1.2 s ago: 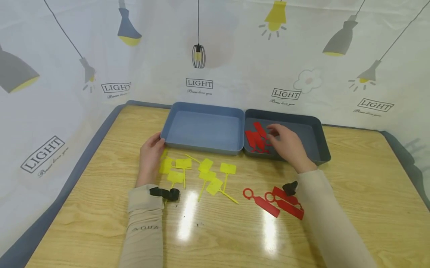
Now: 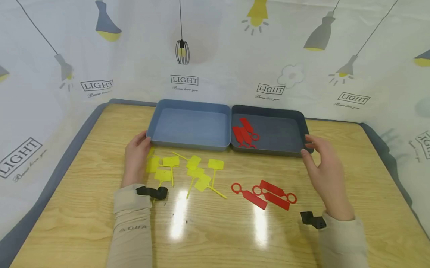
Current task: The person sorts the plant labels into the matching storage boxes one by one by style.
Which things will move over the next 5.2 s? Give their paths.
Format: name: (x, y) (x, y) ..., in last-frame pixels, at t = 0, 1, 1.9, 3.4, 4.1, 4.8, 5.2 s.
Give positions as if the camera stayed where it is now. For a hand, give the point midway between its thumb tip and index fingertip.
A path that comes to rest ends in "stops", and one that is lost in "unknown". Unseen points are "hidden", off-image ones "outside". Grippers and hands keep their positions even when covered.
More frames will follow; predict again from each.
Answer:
red ring-top plant label: (275, 191) (275, 191) (275, 191) (273, 185) (272, 180) (279, 166) (282, 159)
right hand: (300, 143) (286, 157) (275, 185) (275, 184) (275, 183) (277, 170) (280, 158)

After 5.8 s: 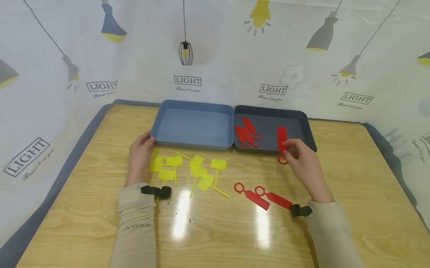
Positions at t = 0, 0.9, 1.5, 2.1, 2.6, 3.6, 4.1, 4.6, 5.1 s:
red ring-top plant label: (282, 141) (272, 124) (263, 128) (263, 130) (263, 131) (264, 132) stops
right hand: (281, 148) (269, 129) (261, 133) (262, 134) (262, 136) (261, 137) (260, 136) (260, 136) (263, 131)

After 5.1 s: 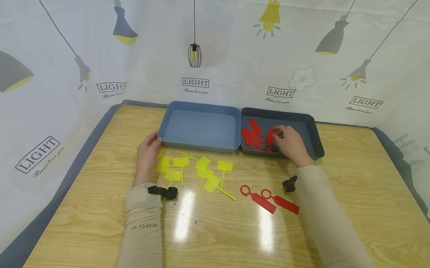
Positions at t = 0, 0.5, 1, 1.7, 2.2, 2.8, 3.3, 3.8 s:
right hand: (270, 133) (279, 138) (296, 148) (294, 160) (276, 177) (267, 188) stops

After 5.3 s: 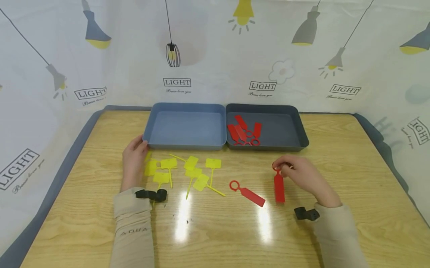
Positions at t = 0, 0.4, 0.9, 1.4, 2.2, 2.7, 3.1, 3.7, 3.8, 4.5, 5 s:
red ring-top plant label: (279, 184) (273, 176) (271, 154) (276, 135) (274, 132) (270, 133) (269, 133) (266, 135) stops
right hand: (275, 165) (275, 158) (283, 143) (290, 130) (284, 125) (278, 124) (275, 125) (270, 128) stops

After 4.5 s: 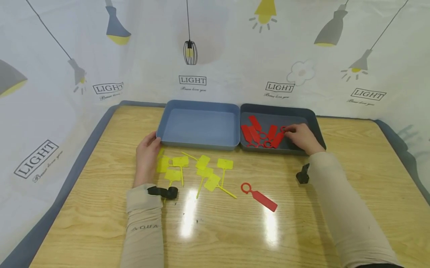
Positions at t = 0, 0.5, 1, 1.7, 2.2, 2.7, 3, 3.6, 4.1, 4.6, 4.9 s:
red ring-top plant label: (261, 198) (261, 198) (261, 198) (261, 198) (261, 198) (261, 198) (261, 198) (245, 188) (246, 188) (263, 206) (267, 208)
right hand: (282, 131) (282, 131) (280, 130) (291, 142) (279, 149) (260, 160) (248, 173) (243, 185) (245, 188) (246, 189) (249, 189)

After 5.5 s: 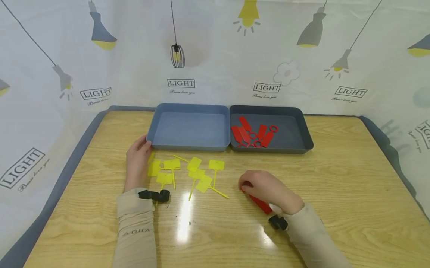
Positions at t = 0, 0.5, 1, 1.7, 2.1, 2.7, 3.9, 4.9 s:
red ring-top plant label: (258, 202) (256, 197) (251, 188) (258, 170) (270, 161) (290, 133) (291, 139) (286, 139)
right hand: (240, 186) (241, 180) (248, 174) (267, 154) (281, 144) (305, 131) (296, 140) (290, 147)

